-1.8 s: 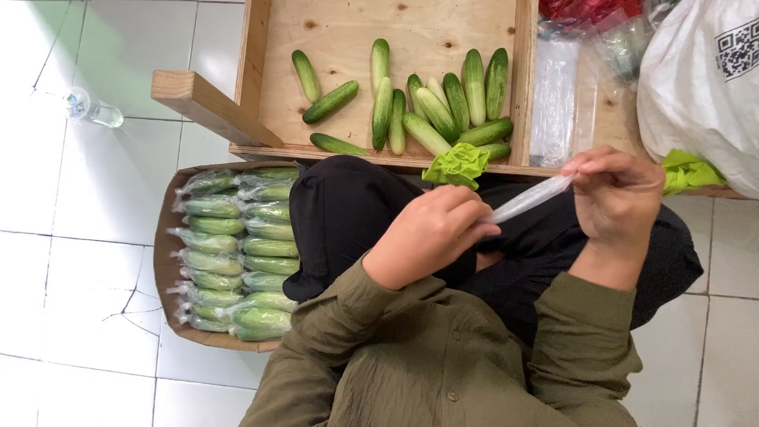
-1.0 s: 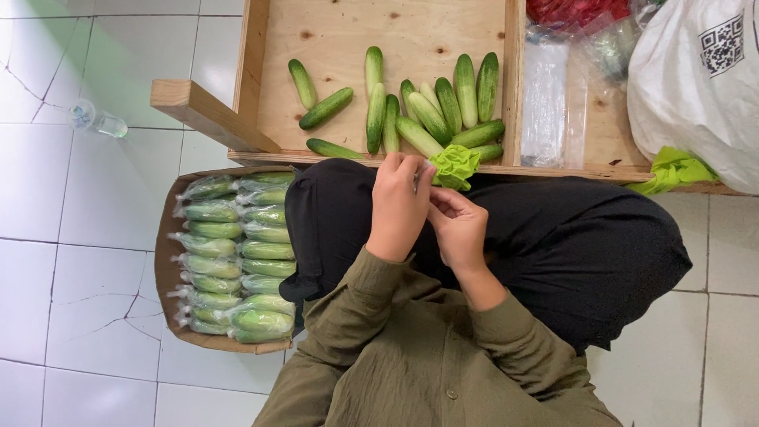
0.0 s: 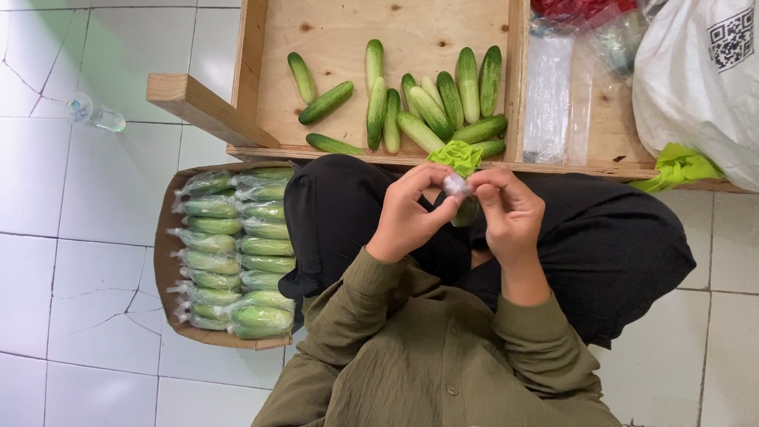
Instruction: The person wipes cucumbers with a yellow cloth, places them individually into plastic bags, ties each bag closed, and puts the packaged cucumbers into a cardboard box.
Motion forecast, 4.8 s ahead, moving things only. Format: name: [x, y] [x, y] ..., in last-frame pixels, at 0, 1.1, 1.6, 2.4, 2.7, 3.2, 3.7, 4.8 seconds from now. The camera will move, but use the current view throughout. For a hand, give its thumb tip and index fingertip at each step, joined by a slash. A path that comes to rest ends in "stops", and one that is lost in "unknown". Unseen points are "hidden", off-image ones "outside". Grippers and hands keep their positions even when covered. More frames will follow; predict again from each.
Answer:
cucumber in a knotted plastic bag: [464, 209] [436, 227] [438, 247] [432, 224] [425, 212] [423, 205] [406, 207] [227, 202]
left hand: [462, 195]/[454, 186] [443, 184]/[445, 173] [456, 199]/[460, 191] [432, 169]/[443, 161] [409, 161]/[433, 163] [399, 159]/[418, 186] [364, 162]/[399, 182] [249, 214]/[228, 217]
right hand: [479, 179]/[467, 186] [456, 195]/[452, 195] [462, 194]/[460, 191] [473, 186]/[439, 188] [447, 205]/[430, 210] [430, 207]/[418, 214] [410, 200]/[411, 192] [238, 212]/[230, 194]

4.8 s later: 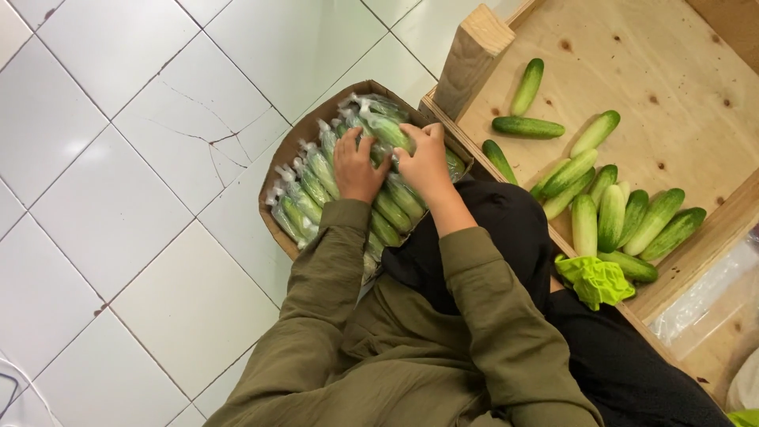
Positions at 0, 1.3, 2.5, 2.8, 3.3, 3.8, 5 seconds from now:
yellow-green cloth: [595, 281] [595, 281] [644, 338] [637, 338] [633, 333] [628, 321] [620, 321]
pale-tipped green cucumber: [566, 174] [566, 174] [567, 171] [564, 176] [554, 187] stops
dark green cucumber: [629, 266] [629, 266] [629, 266] [629, 266] [653, 286] [663, 294] [663, 294]
left hand: [390, 154]/[373, 142] [384, 162]/[375, 132] [547, 187]/[542, 176] [551, 192]/[544, 186] [592, 261]/[610, 253] [544, 170]/[539, 165] [529, 173]/[526, 170]
right hand: [396, 151]/[401, 130] [528, 197]/[523, 185] [665, 352]/[666, 340] [657, 348]/[659, 336] [652, 342]/[655, 330] [645, 327]/[646, 317] [638, 325]/[639, 315]

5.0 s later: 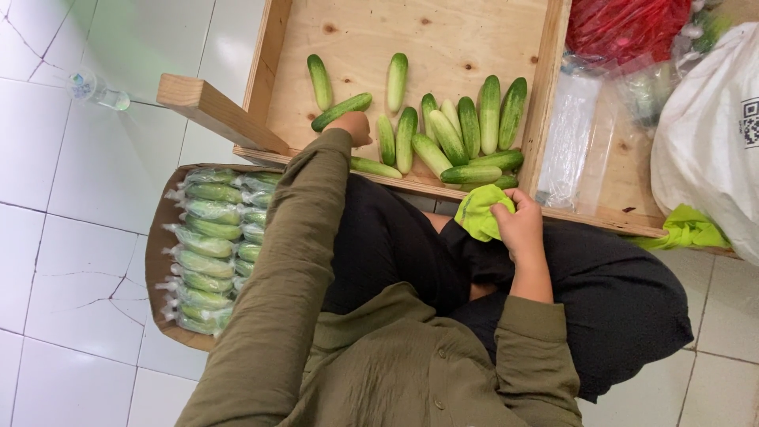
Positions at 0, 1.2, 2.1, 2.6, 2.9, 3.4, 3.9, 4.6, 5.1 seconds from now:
yellow-green cloth: [483, 212] [452, 215] [499, 194] [453, 206] [481, 181] [423, 223] [471, 181] [455, 195] [451, 192]
pale-tipped green cucumber: [385, 139] [444, 181] [462, 209] [453, 195] [458, 211] [434, 181] [454, 208] [451, 194] [445, 193]
left hand: [370, 141]/[368, 139] [434, 187]/[448, 156] [465, 188]/[482, 180] [445, 174]/[460, 164] [469, 186]/[475, 176] [422, 156]/[425, 141] [460, 176]/[466, 170] [448, 167]/[458, 161] [442, 164]/[453, 159]
right hand: [495, 207]/[493, 198] [465, 205]/[468, 193] [508, 161]/[495, 177] [450, 196]/[478, 163] [486, 157]/[489, 177] [424, 208]/[451, 174] [476, 152]/[475, 166] [456, 175]/[479, 154] [447, 172]/[462, 153]

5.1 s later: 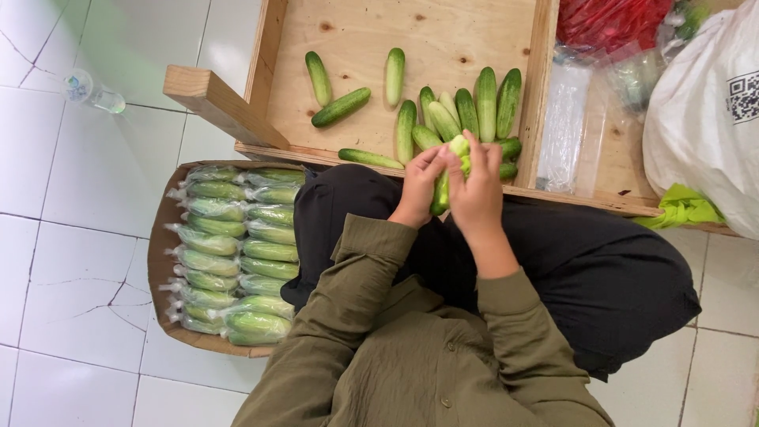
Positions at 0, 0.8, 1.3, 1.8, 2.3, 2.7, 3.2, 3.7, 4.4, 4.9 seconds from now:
yellow-green cloth: [458, 168] [470, 163] [447, 183] [453, 167] [466, 156] [436, 184] [465, 156] [473, 167] [454, 173] [439, 199]
pale-tipped green cucumber: [448, 176] [451, 189] [444, 172] [445, 181] [451, 184] [433, 163] [450, 181] [457, 181] [449, 181] [426, 171]
left hand: [444, 148]/[453, 144] [451, 151]/[460, 149] [437, 146]/[448, 140] [442, 148]/[449, 138] [448, 150]/[457, 146] [426, 140]/[436, 142] [447, 149]/[459, 157] [451, 154]/[470, 146] [443, 149]/[463, 143] [410, 140]/[426, 143]
right hand: [452, 152]/[465, 134] [458, 149]/[489, 144] [445, 182]/[451, 157] [454, 168]/[466, 139] [470, 149]/[478, 125] [431, 195]/[443, 179] [459, 162]/[476, 146] [491, 156]/[478, 158] [452, 162]/[443, 186] [426, 201]/[434, 194]

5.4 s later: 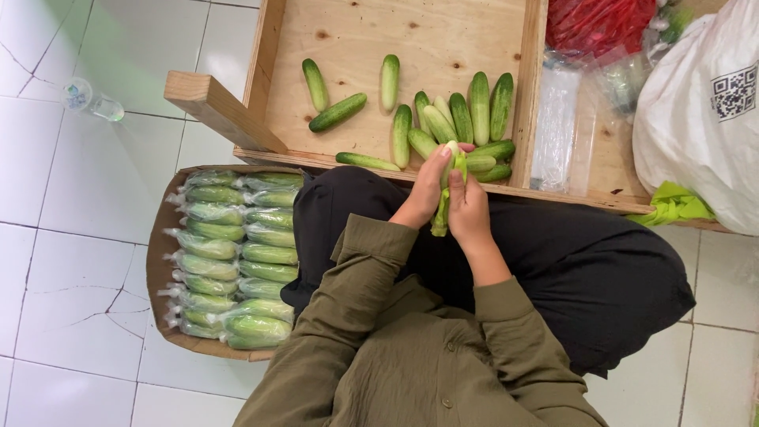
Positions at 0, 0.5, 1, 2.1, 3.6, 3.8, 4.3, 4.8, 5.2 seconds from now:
yellow-green cloth: [449, 190] [445, 184] [465, 174] [463, 179] stops
pale-tipped green cucumber: [446, 180] [432, 186] [453, 192] [460, 171] [457, 168] [459, 162] [469, 172] [517, 173] [584, 185]
clear plastic bag: hidden hidden hidden [562, 134] [515, 127] [462, 140] [463, 193] [445, 180] [466, 190]
left hand: [450, 153]/[471, 153] [433, 145]/[438, 153] [453, 159]/[470, 154] [459, 152]/[467, 168] [457, 140]/[459, 137] [487, 142]/[449, 133] [458, 160]/[474, 124] [456, 167]/[447, 144] [464, 177]/[476, 173]
right hand: [460, 167]/[444, 175] [447, 194]/[451, 171] [466, 181]/[469, 166] [548, 125]/[553, 123] [512, 158]/[507, 147] [472, 198]/[467, 182] [481, 188]/[463, 184] [527, 194]/[538, 185] [608, 202]/[632, 196]

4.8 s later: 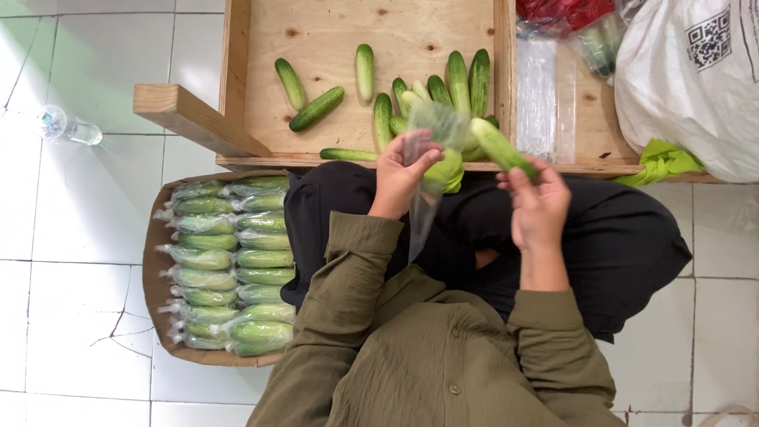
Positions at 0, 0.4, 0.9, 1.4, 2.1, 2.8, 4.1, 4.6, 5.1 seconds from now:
pale-tipped green cucumber: [503, 149] [570, 154] [562, 178] [478, 169] [422, 174] [446, 185] [405, 159] [411, 163] [409, 168]
clear plastic bag: [429, 166] [451, 174] [453, 185] [452, 203] [440, 197] [468, 144] [392, 111] [400, 112] [399, 116]
left hand: [439, 151]/[428, 129] [447, 160]/[460, 154] [462, 183]/[458, 171] [474, 198]/[469, 161] [446, 172]/[446, 165] [466, 183]/[467, 167] [397, 134]/[411, 132] [411, 138]/[423, 140] [412, 142]/[424, 147]
right hand: [515, 169]/[525, 159] [597, 169]/[622, 160] [594, 185]/[617, 167] [478, 172]/[502, 147] [426, 205]/[438, 175] [479, 151]/[489, 122] [425, 203]/[426, 203] [467, 171]/[468, 164] [438, 176]/[445, 162]

